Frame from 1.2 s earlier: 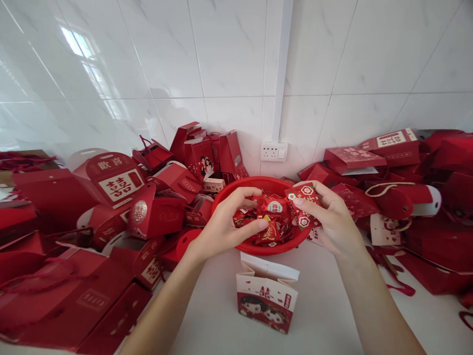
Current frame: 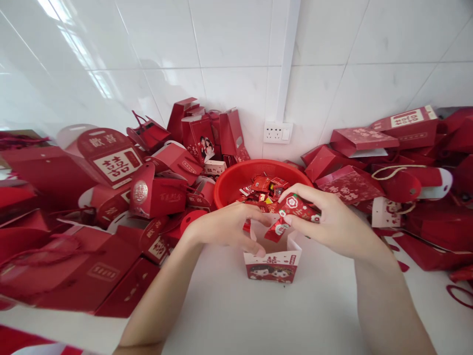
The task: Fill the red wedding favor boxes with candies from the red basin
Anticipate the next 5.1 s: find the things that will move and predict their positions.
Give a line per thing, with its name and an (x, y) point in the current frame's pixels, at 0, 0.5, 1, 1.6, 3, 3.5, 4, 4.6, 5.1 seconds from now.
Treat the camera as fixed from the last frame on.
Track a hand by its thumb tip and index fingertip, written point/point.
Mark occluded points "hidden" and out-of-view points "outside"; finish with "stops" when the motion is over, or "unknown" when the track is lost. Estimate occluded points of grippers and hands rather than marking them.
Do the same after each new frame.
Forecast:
red and white favor box with cartoon couple: (272, 260) (271, 260) (271, 260) (271, 261) (274, 224) (273, 225) (277, 229) (285, 235) (284, 230)
handful of red patterned candy packets: (294, 211) (287, 215) (282, 213) (273, 227) hidden hidden hidden hidden hidden
left hand: (266, 258)/(280, 231) (262, 256)/(273, 231) (262, 254)/(270, 232) (265, 257)/(268, 237) (261, 199)/(260, 173) (260, 197)/(261, 191) (262, 199)/(267, 191) (263, 207)/(265, 210) (263, 200)/(250, 216)
right hand: (287, 216)/(280, 211) (277, 218)/(275, 214) (272, 217)/(270, 213) (267, 228)/(264, 227) (289, 195)/(279, 189) (303, 176)/(294, 200) (289, 187)/(290, 199) (299, 191)/(299, 202) (302, 196)/(299, 202)

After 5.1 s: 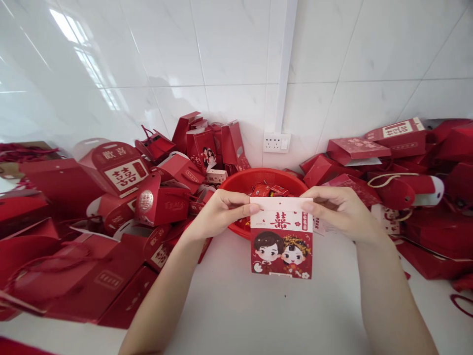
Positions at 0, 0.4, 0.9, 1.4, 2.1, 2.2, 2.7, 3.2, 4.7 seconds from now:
red and white favor box with cartoon couple: (282, 236) (288, 229) (217, 149) (220, 155) stops
red floral favor box with white flap: (356, 187) (356, 187) (356, 187) (356, 187) (356, 187) (356, 187) (356, 187) (356, 187) (395, 237)
left hand: (263, 208)/(250, 223) (262, 204)/(251, 218) (202, 137)/(204, 146) (205, 143)/(205, 146) (211, 160)/(200, 147) (212, 159)/(202, 146) (219, 161)/(207, 151) (319, 267)/(323, 271) (245, 205)/(245, 199)
right hand: (299, 204)/(297, 210) (301, 188)/(298, 194) (337, 176)/(331, 178) (346, 182)/(339, 188) (358, 180)/(350, 187) (363, 180)/(356, 186) (409, 171)/(404, 172) outside (416, 189)/(420, 189)

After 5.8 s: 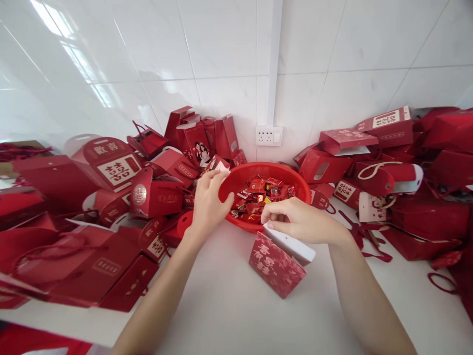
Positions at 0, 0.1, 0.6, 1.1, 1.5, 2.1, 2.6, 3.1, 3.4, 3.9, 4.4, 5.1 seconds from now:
red and white favor box with cartoon couple: (217, 173) (215, 177) (205, 159) (208, 153) (210, 148) stops
red floral favor box with white flap: (279, 261) (280, 263) (280, 263) (281, 263) (282, 264) (281, 263) (286, 269) (276, 257) stops
red candy packet with gold print: hidden hidden hidden hidden hidden hidden hidden hidden hidden (265, 210) (271, 190) (271, 183)
left hand: (229, 191)/(228, 176) (219, 192)/(214, 173) (190, 158)/(190, 160) unknown
right hand: (270, 225)/(266, 231) (271, 229)/(266, 232) (274, 236)/(263, 235) (275, 238)/(265, 237) (276, 239)/(265, 238) (276, 244)/(291, 236) (287, 234)/(300, 242) (289, 184)/(286, 184) (273, 206)/(271, 195) (275, 214)/(268, 210) (280, 185)/(278, 185) (279, 180)/(280, 178)

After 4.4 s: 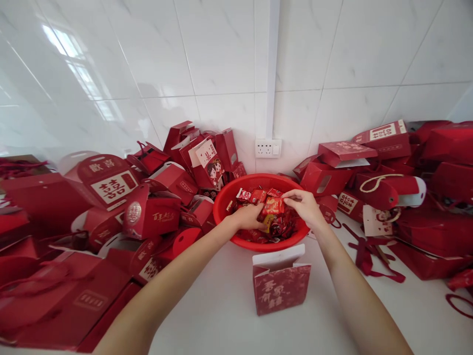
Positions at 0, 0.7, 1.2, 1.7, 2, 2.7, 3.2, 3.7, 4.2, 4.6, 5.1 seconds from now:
left hand: (265, 228)/(265, 210) (267, 200)/(262, 209) (256, 199)/(257, 194) (273, 202)/(269, 206) (274, 203)/(268, 206) (274, 198)/(263, 208) (275, 201)/(264, 210) (275, 205)/(263, 212) (276, 209)/(270, 212) (276, 209)/(267, 214) (250, 215)/(250, 221)
right hand: (282, 200)/(280, 199) (281, 194)/(282, 192) (277, 224)/(275, 224) (271, 205)/(270, 204) (273, 205)/(271, 204) (275, 209)/(271, 196) (275, 202)/(272, 201) (274, 204)/(272, 202) (272, 209)/(273, 204) (271, 209)/(273, 206) (276, 205)/(277, 202)

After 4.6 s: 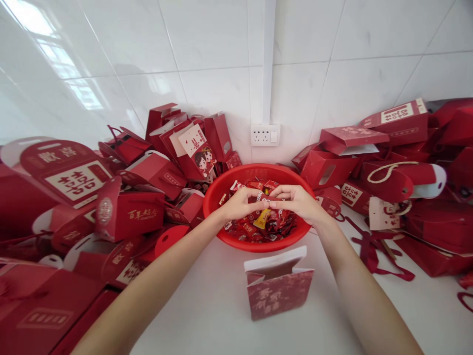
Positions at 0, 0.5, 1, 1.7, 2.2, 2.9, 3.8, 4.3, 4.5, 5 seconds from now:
small orange-red wrapped candy: hidden hidden hidden (265, 207) (271, 199) (270, 203) (271, 198) (274, 194) (274, 192) (276, 187)
left hand: (272, 205)/(263, 209) (244, 210)/(245, 217) (236, 219)/(247, 214) (265, 212)/(260, 210) (270, 203)/(268, 200) (268, 201)/(266, 205) (270, 196)/(263, 195) unknown
right hand: (267, 204)/(270, 200) (273, 200)/(274, 195) (275, 200)/(279, 194) (270, 201)/(270, 195) (269, 204)/(267, 199) (269, 205)/(272, 201) (269, 203)/(274, 195) (273, 199)/(271, 195) (273, 197)/(274, 194) (274, 190)/(274, 189)

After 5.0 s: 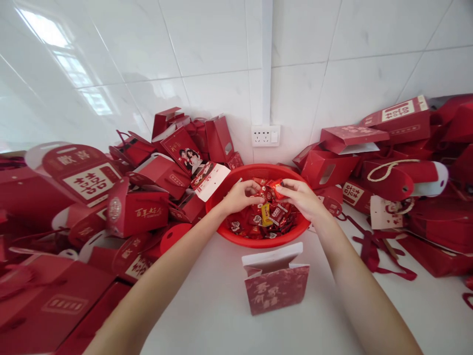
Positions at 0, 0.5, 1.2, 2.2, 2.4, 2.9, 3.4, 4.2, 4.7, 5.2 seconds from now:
red and white favor box with cartoon couple: (208, 180) (208, 180) (203, 177) (171, 160) (183, 163) (206, 160) (198, 166) (199, 166) (200, 177) (207, 182)
red plastic basin of candies: (260, 205) (260, 205) (260, 205) (260, 205) (260, 205) (260, 205) (260, 205) (263, 206) (273, 222) (272, 222)
small orange-red wrapped candy: (275, 186) (273, 189) (272, 189) (271, 192) (272, 192) (271, 194) (272, 192) (272, 197) hidden hidden
red candy packet with white hexagon pattern: hidden (261, 198) (261, 210) (261, 210) (261, 210) (261, 210) (261, 210) (261, 210) hidden hidden
left hand: (266, 202)/(258, 194) (254, 188)/(255, 180) (196, 181)/(192, 188) (146, 148)/(146, 160) (161, 156)/(161, 164) (188, 143)/(192, 146) (179, 145)/(188, 147) (183, 148)/(194, 148) (194, 158)/(205, 164) (208, 181)/(214, 178)
right hand: (273, 189)/(273, 189) (271, 191)/(271, 192) (270, 194)/(271, 196) (269, 196)/(271, 197) (268, 195)/(272, 198) (268, 196)/(273, 199) (268, 195)/(272, 198) (267, 201)/(276, 205) (285, 208)/(294, 210) (281, 207)/(293, 207)

